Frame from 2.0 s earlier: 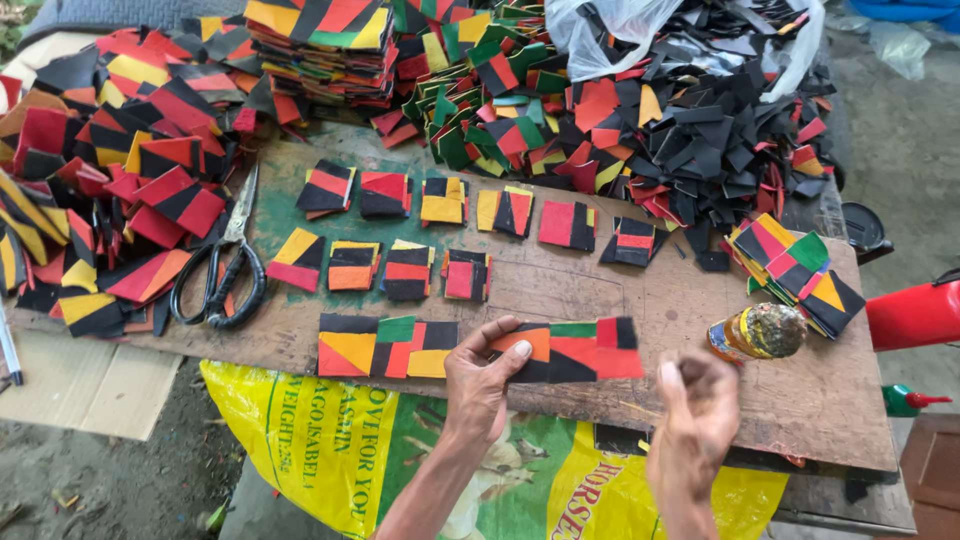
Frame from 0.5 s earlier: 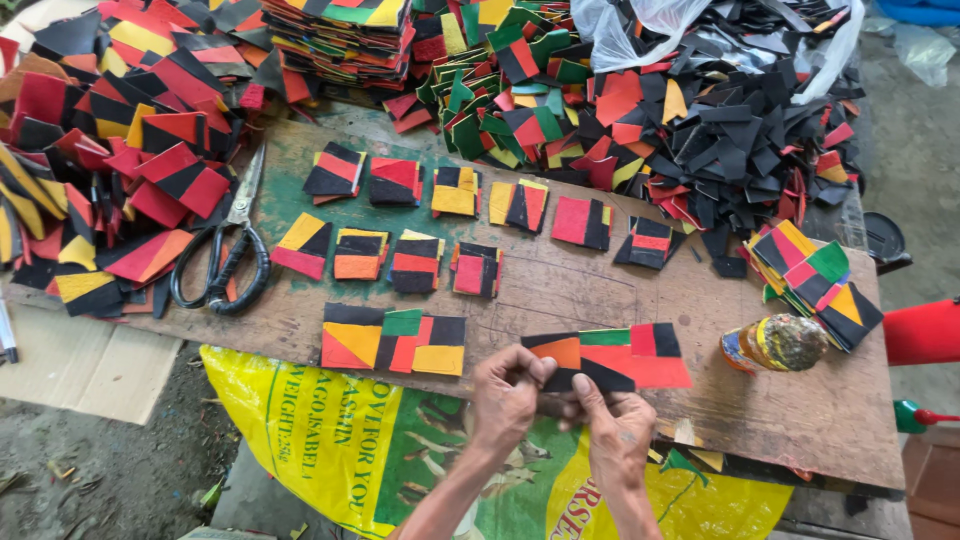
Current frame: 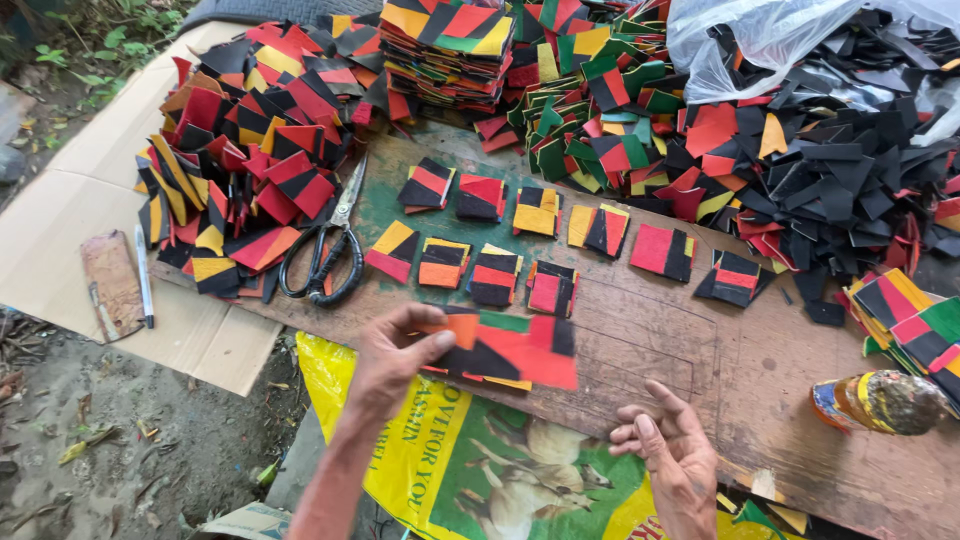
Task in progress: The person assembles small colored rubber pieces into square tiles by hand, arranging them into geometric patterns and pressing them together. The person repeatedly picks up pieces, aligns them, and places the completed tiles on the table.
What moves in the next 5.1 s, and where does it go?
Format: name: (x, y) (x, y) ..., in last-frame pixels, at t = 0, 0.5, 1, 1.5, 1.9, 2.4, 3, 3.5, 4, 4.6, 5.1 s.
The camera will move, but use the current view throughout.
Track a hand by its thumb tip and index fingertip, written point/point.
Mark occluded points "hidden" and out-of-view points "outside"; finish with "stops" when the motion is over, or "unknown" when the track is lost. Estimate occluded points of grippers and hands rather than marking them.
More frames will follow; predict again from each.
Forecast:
patchwork strip with orange, green, black and red pieces: (502, 348) (475, 352) (472, 343) stops
black tile with red rectangle: (550, 289) (550, 289) (566, 292) (587, 316) (620, 345) (616, 332) (682, 385) (676, 387) (662, 377) stops
yellow, black and green striped tile: hidden hidden hidden hidden hidden (615, 357) (619, 338) (622, 337) (586, 277) (617, 360) (621, 362)
left hand: (446, 341)/(441, 326) (442, 347)/(435, 324) (552, 300)/(563, 261) (581, 328)/(597, 291) (601, 300)/(603, 264) (581, 342)/(590, 326) (600, 366)/(611, 349) (610, 361)/(614, 350) (595, 285)/(601, 271) (616, 378)/(613, 343) (620, 380)/(616, 344)
right hand: (645, 422)/(651, 386) (549, 410)/(544, 375) (583, 403)/(587, 371) (643, 414)/(645, 411) (634, 388)/(645, 356) (640, 355)/(632, 325) (680, 396)/(689, 376) (678, 390)/(676, 377) (664, 383)/(660, 362) (673, 389)/(674, 367) (670, 388)/(670, 367)

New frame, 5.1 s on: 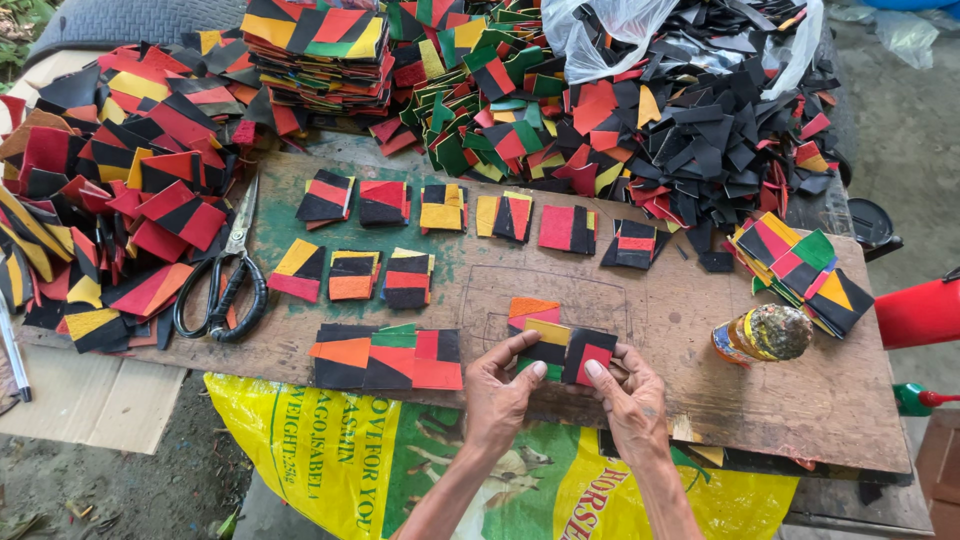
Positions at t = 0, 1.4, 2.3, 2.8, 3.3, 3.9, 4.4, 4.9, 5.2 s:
black tile with red rectangle: (590, 357) (588, 357) (586, 359) (584, 359) (586, 367) (588, 374) (585, 383) (582, 394) (584, 395)
yellow, black and green striped tile: (545, 349) (545, 349) (541, 355) (539, 356) (540, 362) (543, 366) (540, 373) stops
right hand: (592, 365)/(591, 344) (588, 365)/(587, 344) (569, 378)/(579, 347) (571, 377)/(591, 336) (572, 375)/(581, 348) (571, 379)/(580, 354) (572, 382)/(587, 343) (575, 373)/(580, 357) (575, 373)/(584, 354)

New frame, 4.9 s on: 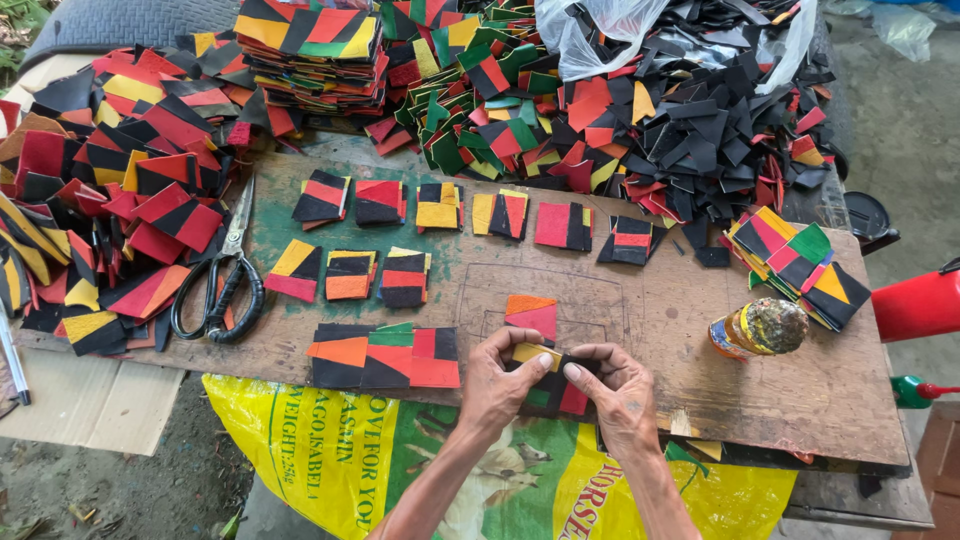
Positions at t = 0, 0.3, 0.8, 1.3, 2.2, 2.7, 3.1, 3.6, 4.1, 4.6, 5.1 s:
black tile with red rectangle: (578, 390) (579, 391) (579, 391) (576, 393) (582, 387) (584, 380) (587, 381) (590, 372) (642, 358) (641, 360) (634, 359)
yellow, black and green striped tile: (538, 375) (539, 376) (538, 378) (539, 376) (539, 376) (539, 368) (541, 369) (541, 367) (597, 345) (596, 347) (584, 348)
orange, red and black tile: (531, 318) (531, 318) (531, 318) (531, 318) (531, 318) (531, 318) (531, 318) (531, 318) (531, 321) (523, 302) (511, 333)
left hand: (550, 359)/(542, 339) (550, 355)/(543, 340) (550, 358)/(544, 343) (549, 358)/(544, 344) (551, 361)/(540, 338) (551, 366)/(543, 338) (551, 365)/(544, 344) (548, 374)/(545, 358) (528, 326)/(513, 291) (496, 325)/(505, 311) (524, 351)/(514, 328)
right hand: (570, 369)/(575, 354) (570, 369)/(578, 350) (570, 370)/(584, 345) (568, 375)/(582, 340) (566, 379)/(584, 331) (566, 381)/(585, 331) (560, 380)/(585, 338) (562, 375)/(589, 334) (612, 366)/(630, 347) (610, 367)/(622, 351) (589, 374)/(599, 362)

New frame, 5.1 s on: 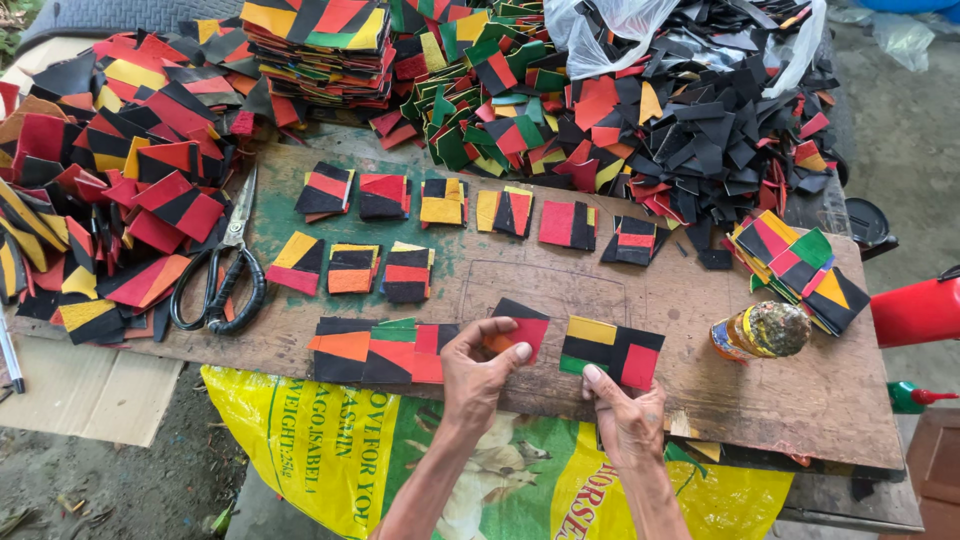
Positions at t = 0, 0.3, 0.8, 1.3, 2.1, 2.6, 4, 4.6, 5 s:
left hand: (528, 348)/(518, 326) (538, 353)/(532, 322) (542, 359)/(533, 320) (543, 366)/(534, 320) (544, 366)/(534, 320) (537, 362)/(532, 323) (550, 362)/(530, 322) stops
right hand: (593, 373)/(603, 361) (592, 369)/(598, 356) (590, 368)/(597, 355) (590, 368)/(597, 354) (588, 368)/(594, 357) (577, 371)/(581, 363) (573, 372)/(583, 359) (577, 371)/(583, 363) (569, 375)/(576, 366)

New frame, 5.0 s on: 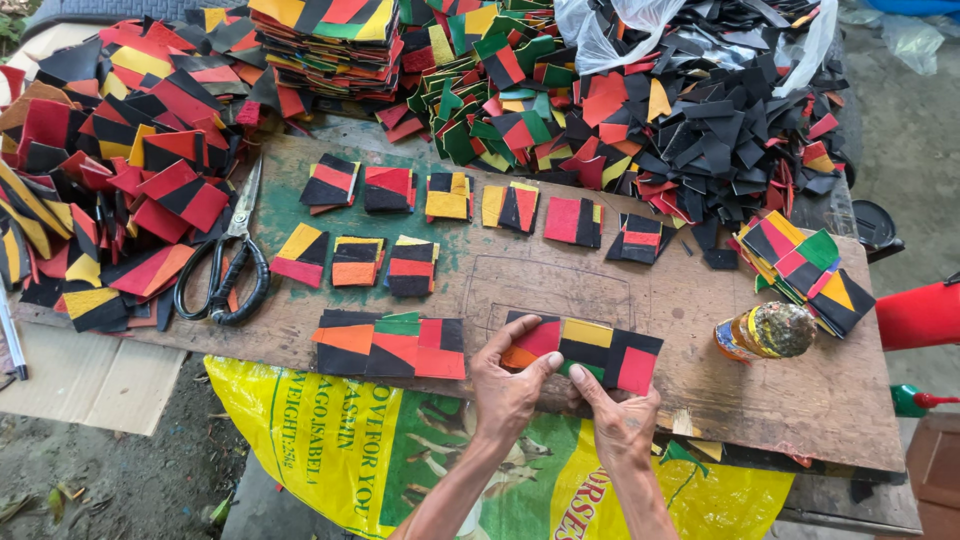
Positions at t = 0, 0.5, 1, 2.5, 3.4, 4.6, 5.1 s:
black tile with red rectangle: (633, 363) (625, 397) (617, 405) (609, 410) (608, 413) (606, 353) (630, 360)
yellow, black and green striped tile: (585, 349) (585, 382) (578, 387) (570, 390) (569, 391) (567, 356) (581, 357)
orange, red and black tile: (531, 342) (534, 363) (527, 367) (524, 371) (522, 371) (519, 353) (533, 352)
left hand: (558, 355)/(537, 320) (559, 382)/(548, 343) (546, 377)/(540, 345) (547, 367)/(533, 342) (546, 362)/(531, 347) (526, 345)/(524, 322) (543, 349)/(532, 325)
right hand: (576, 372)/(583, 363) (584, 382)/(589, 329) (574, 384)/(573, 342) (562, 373)/(569, 345) (560, 371)/(569, 336) (600, 352)/(639, 315) (598, 383)/(610, 349)

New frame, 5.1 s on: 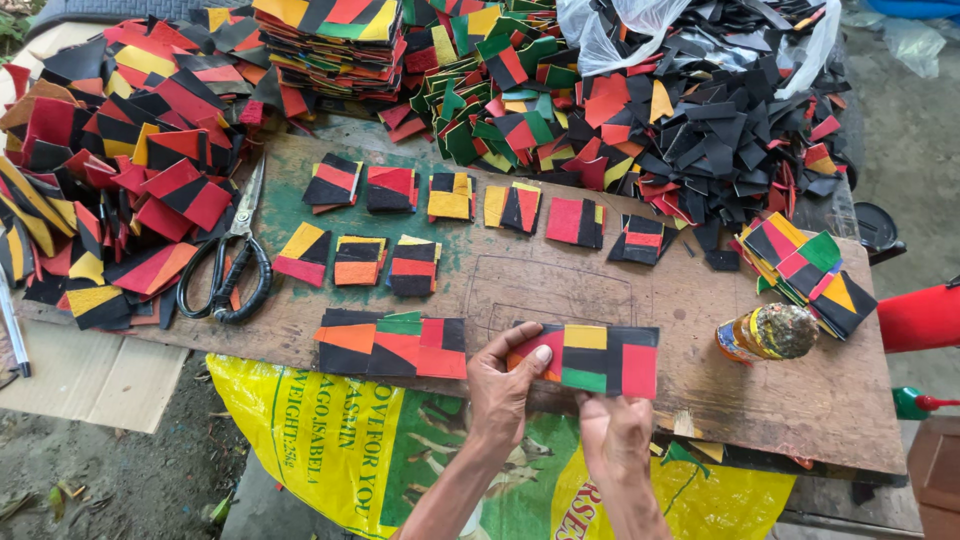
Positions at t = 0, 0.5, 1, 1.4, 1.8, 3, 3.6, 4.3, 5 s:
black tile with red rectangle: (634, 361) (650, 363) (648, 359) (649, 352) (650, 360) (443, 350) stops
yellow, black and green striped tile: (585, 359) (602, 361) (598, 357) (600, 350) (602, 349) (396, 347) stops
orange, red and black tile: (537, 353) (549, 357) (545, 354) (547, 346) (549, 336) (342, 341) (349, 339) stops
left hand: (547, 350)/(537, 326) (563, 362)/(553, 337) (558, 360)/(548, 333) (556, 352)/(529, 311) (567, 364)/(511, 301) (365, 362)/(326, 315) (330, 353)/(307, 322) (302, 358)/(283, 318) (318, 370)/(297, 331)
right hand: (602, 385)/(614, 351) (581, 357)/(598, 344) (574, 369)/(582, 362) (586, 360)/(586, 353) (591, 362)/(596, 354) (461, 380)/(470, 339) (454, 381)/(459, 346) (459, 382)/(472, 331) (460, 382)/(465, 349)

